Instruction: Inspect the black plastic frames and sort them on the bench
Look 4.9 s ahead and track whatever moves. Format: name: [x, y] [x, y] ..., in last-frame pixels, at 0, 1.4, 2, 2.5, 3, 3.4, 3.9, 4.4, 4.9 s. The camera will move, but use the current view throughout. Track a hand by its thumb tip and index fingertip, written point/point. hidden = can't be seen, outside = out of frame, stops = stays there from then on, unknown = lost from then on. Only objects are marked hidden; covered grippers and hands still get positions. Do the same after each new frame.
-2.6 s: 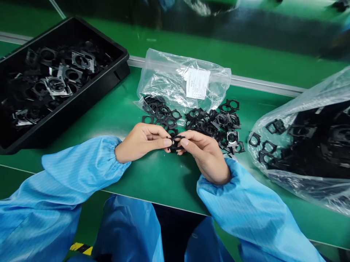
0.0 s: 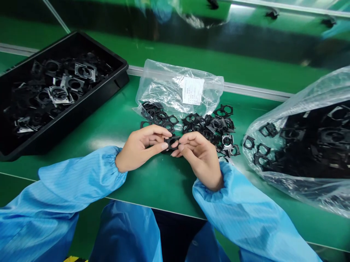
black plastic frame: [172, 143] [21, 53] hidden hidden hidden hidden hidden hidden hidden
black plastic frame: hidden hidden hidden hidden [167, 126] [157, 111] [169, 128] [169, 132] [176, 142]
left hand: [170, 144]/[170, 136] [24, 54]/[23, 50] [170, 129]/[174, 123] [167, 124]/[172, 124] [170, 125]/[168, 125] [152, 108]/[153, 106] [169, 124]/[162, 124] [166, 123]/[162, 123] [174, 136]/[172, 137]
right hand: [176, 141]/[180, 142] [218, 123]/[211, 121] [197, 131]/[192, 134] [196, 125]/[193, 120] [197, 110]/[196, 116] [187, 131]/[194, 133] [175, 145]/[180, 148] [179, 138]/[186, 142] [177, 147]/[183, 145]

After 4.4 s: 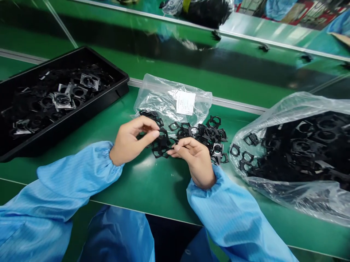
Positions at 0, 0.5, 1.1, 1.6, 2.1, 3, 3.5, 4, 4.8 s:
black plastic frame: [163, 137] [169, 146] stops
left hand: [160, 129]/[157, 128] [167, 140]/[166, 141] [167, 140]/[163, 142] [167, 141]/[163, 143] [167, 143]/[163, 142] [166, 140]/[163, 144] [167, 141]/[162, 141] [169, 145]/[165, 139] [169, 144]/[165, 143]
right hand: [171, 142]/[178, 147] [169, 150]/[175, 149] [168, 151]/[173, 149] [171, 147]/[172, 146] [171, 144]/[173, 140] [171, 147]/[167, 140] [169, 148]/[164, 140] [173, 145]/[172, 140] [170, 146]/[170, 144]

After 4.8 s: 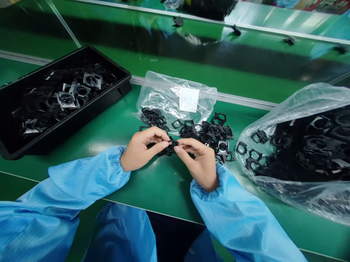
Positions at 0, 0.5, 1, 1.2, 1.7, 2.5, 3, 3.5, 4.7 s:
black plastic frame: [172, 145] [172, 146] [172, 145] [172, 145] [172, 150] [171, 150] [170, 154] [170, 154] [174, 146]
left hand: [171, 143]/[168, 142] [171, 142]/[167, 141] [172, 141]/[167, 141] [171, 142]/[171, 138] [171, 150]/[173, 146] [171, 151]/[174, 142] [174, 146]/[171, 150] [177, 150]/[168, 155] [171, 146]/[171, 146]
right hand: [172, 145]/[172, 143] [172, 149]/[171, 141] [171, 150]/[173, 145] [170, 151]/[174, 146] [170, 150]/[175, 146] [171, 150]/[175, 145] [172, 149]/[171, 145] [173, 150]/[169, 152] [177, 147]/[177, 147]

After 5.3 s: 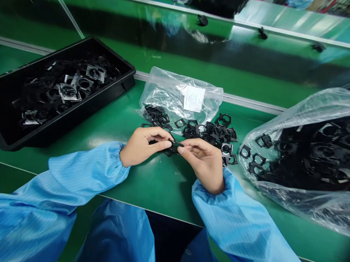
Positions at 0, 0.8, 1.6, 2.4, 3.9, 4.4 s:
left hand: [172, 142]/[171, 142] [173, 146]/[170, 147] [179, 149]/[171, 152] [179, 152]/[173, 153] [175, 149]/[176, 149] [176, 148]/[171, 144]
right hand: [174, 148]/[180, 146] [175, 149]/[174, 151] [177, 145]/[178, 156] [179, 146]/[178, 153] [178, 145]/[175, 154] [169, 150]/[174, 154]

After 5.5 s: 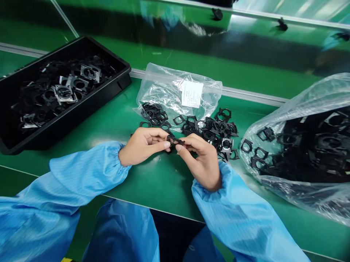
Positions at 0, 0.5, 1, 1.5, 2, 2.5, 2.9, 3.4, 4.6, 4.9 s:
left hand: [176, 144]/[171, 142] [177, 144]/[171, 143] [176, 145]/[170, 146] [174, 143]/[171, 145] [174, 145]/[172, 146] [175, 152]/[172, 151] [177, 144]/[170, 144] [175, 138]/[171, 142] [174, 142]/[169, 145] [176, 142]/[170, 143]
right hand: [175, 142]/[172, 145] [175, 140]/[179, 151] [174, 141]/[178, 153] [178, 141]/[176, 150] [175, 140]/[178, 152] [174, 141]/[173, 144] [176, 141]/[177, 142] [175, 140]/[176, 143] [173, 144]/[178, 152] [175, 140]/[177, 146]

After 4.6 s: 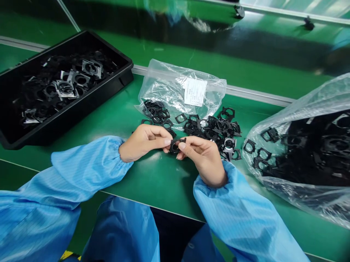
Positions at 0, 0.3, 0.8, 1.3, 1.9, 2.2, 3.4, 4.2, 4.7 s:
black plastic frame: [177, 145] [178, 143] [175, 140] [177, 137] [177, 140] [177, 140] [45, 74] hidden hidden
black plastic frame: hidden hidden hidden hidden hidden hidden hidden [210, 135] [200, 136]
left hand: [176, 140]/[171, 144] [178, 141]/[172, 142] [176, 136]/[170, 135] [176, 136]/[172, 135] [171, 139]/[174, 135] [172, 140]/[174, 137] [47, 61]/[41, 59] [178, 123]/[178, 123] [178, 117]/[172, 118]
right hand: [175, 143]/[180, 151] [177, 139]/[179, 145] [176, 140]/[175, 139] [177, 139]/[176, 136] [181, 140]/[174, 134] [178, 141]/[174, 137] [228, 136]/[215, 128] [208, 132]/[212, 136] [207, 132]/[200, 131]

